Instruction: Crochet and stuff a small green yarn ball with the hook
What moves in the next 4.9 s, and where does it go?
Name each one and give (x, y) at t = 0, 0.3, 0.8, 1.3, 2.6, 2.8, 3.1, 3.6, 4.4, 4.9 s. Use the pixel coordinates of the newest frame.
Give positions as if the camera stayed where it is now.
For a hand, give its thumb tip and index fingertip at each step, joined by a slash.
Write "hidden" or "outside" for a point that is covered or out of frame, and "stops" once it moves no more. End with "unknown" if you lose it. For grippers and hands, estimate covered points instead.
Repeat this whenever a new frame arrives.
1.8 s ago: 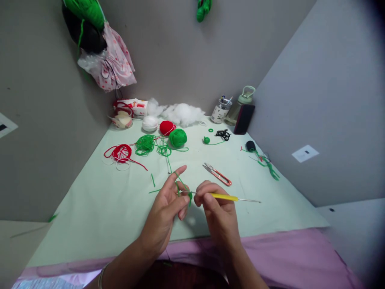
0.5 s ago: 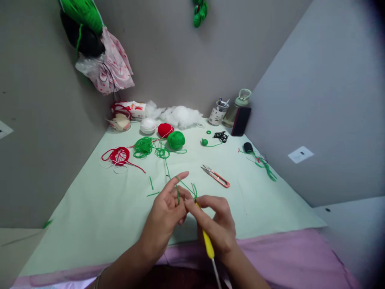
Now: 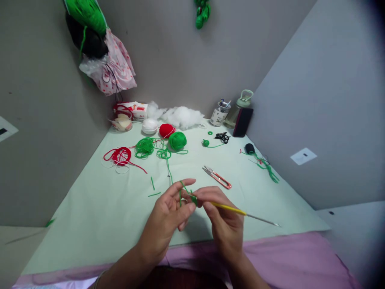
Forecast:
yellow-handled crochet hook: (230, 209) (212, 236) (228, 196) (208, 242) (235, 192) (235, 233) (243, 210) (214, 237) (241, 223) (239, 203)
right hand: (206, 200)/(198, 199) (200, 205)/(194, 197) (208, 194)/(200, 194) (198, 210)/(188, 202) (218, 193)/(208, 197) (206, 209)/(194, 205) (215, 202)/(206, 200) (202, 206)/(193, 200) (211, 207)/(201, 203) (215, 200)/(206, 200)

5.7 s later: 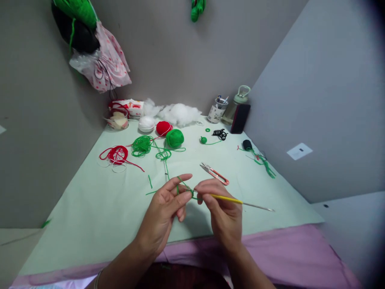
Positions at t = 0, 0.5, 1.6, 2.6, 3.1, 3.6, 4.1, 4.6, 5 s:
yellow-handled crochet hook: (227, 199) (222, 182) (211, 173) (207, 173) (209, 173) (217, 181) (225, 213) (233, 194) (242, 206)
small green crochet piece with working yarn: (192, 193) (186, 190) (191, 179) (190, 179) (190, 179) (189, 186) (182, 190) (195, 194) (196, 188)
left hand: (196, 189)/(192, 174) (188, 187)/(191, 175) (194, 175)/(195, 167) (191, 175)/(193, 170) (190, 177)/(192, 171) (191, 182)/(189, 171) (183, 186)/(181, 174) (198, 190)/(195, 175) (201, 187)/(200, 177)
right hand: (202, 193)/(195, 193) (210, 182)/(204, 183) (195, 175)/(191, 173) (193, 172)/(189, 172) (194, 172)/(190, 171) (198, 179)/(192, 179) (196, 198)/(183, 196) (212, 190)/(204, 192) (215, 197)/(208, 193)

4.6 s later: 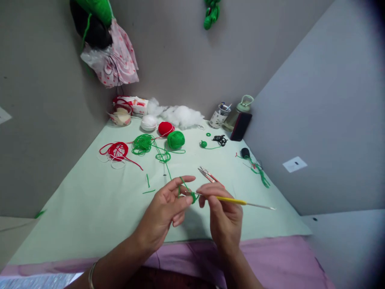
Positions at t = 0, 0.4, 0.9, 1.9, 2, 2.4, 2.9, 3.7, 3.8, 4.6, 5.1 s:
yellow-handled crochet hook: (230, 201) (238, 213) (229, 208) (213, 241) (209, 239) (230, 213) (231, 210) (229, 205) (230, 203) (235, 204) (238, 219)
left hand: (197, 194)/(195, 178) (200, 191)/(199, 181) (200, 196)/(199, 180) (198, 198)/(193, 180) (198, 198)/(196, 183) (203, 202)/(199, 186) (200, 198)/(198, 185) (204, 206)/(201, 189) (202, 203)/(199, 188) (195, 198)/(192, 185) (194, 201)/(191, 185)
right hand: (211, 195)/(202, 196) (212, 202)/(206, 197) (208, 200)/(204, 197) (198, 213)/(189, 206) (199, 212)/(191, 204) (206, 204)/(200, 199) (211, 203)/(206, 202) (210, 199)/(204, 198) (210, 198)/(204, 196) (218, 200)/(210, 200) (213, 209)/(205, 209)

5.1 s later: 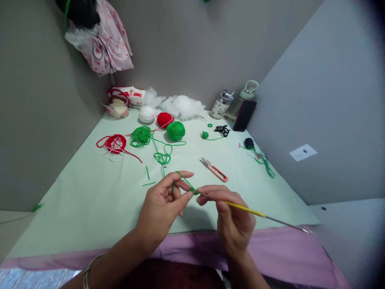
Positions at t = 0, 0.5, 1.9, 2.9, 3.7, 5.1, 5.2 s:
yellow-handled crochet hook: (244, 209) (231, 235) (233, 211) (243, 206) (235, 192) (222, 233) (233, 228)
small green crochet piece with working yarn: (194, 191) (191, 192) (191, 192) (192, 196) (194, 198) (200, 194) (201, 199)
left hand: (195, 191)/(192, 176) (186, 192)/(193, 183) (186, 190)/(190, 178) (196, 191)/(192, 171) (199, 199)/(201, 177) (206, 195)/(198, 173) (207, 195)/(198, 171)
right hand: (216, 200)/(208, 199) (201, 208)/(191, 205) (209, 201)/(202, 197) (221, 198)/(214, 197) (222, 190)/(215, 190) (202, 206)/(199, 198) (207, 203)/(204, 198)

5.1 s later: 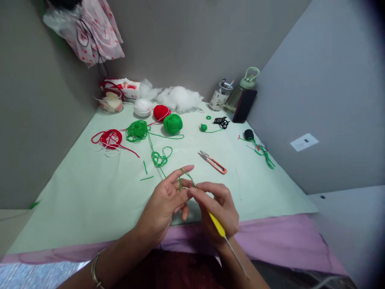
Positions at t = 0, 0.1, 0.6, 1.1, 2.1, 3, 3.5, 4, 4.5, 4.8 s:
yellow-handled crochet hook: (217, 224) (228, 219) (228, 198) (230, 191) (240, 195) (234, 194) (234, 188) (233, 185) (231, 190) (232, 191)
left hand: (201, 187)/(194, 166) (202, 187)/(194, 164) (198, 188)/(189, 162) (198, 189)/(196, 173) (193, 184)/(191, 181) (195, 190)/(189, 165) (195, 185)/(192, 169) (193, 185)/(194, 169) (196, 188)/(192, 171) (198, 187)/(191, 167)
right hand: (198, 198)/(194, 190) (203, 196)/(198, 190) (206, 190)/(199, 187) (210, 185)/(202, 183) (216, 187)/(209, 185) (210, 190)/(201, 190) (216, 186)/(208, 186) (221, 181)/(214, 182) (213, 185)/(205, 185) (212, 186)/(205, 188)

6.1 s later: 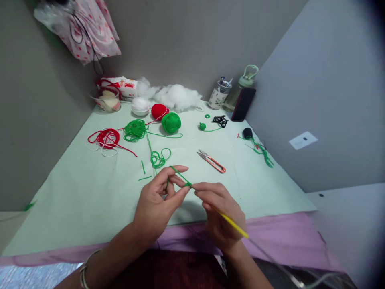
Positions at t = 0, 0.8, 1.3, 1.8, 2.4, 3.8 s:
yellow-handled crochet hook: (233, 224) (207, 225) (232, 187) (232, 221) (237, 193) (214, 240)
left hand: (190, 187)/(186, 170) (194, 183)/(193, 168) (194, 186)/(192, 171) (193, 187)/(189, 170) (190, 183)/(187, 167) (197, 187)/(195, 170)
right hand: (201, 201)/(191, 195) (198, 195)/(190, 187) (211, 184)/(203, 182) (204, 201)/(194, 194) (217, 188)/(208, 185) (198, 207)/(191, 201)

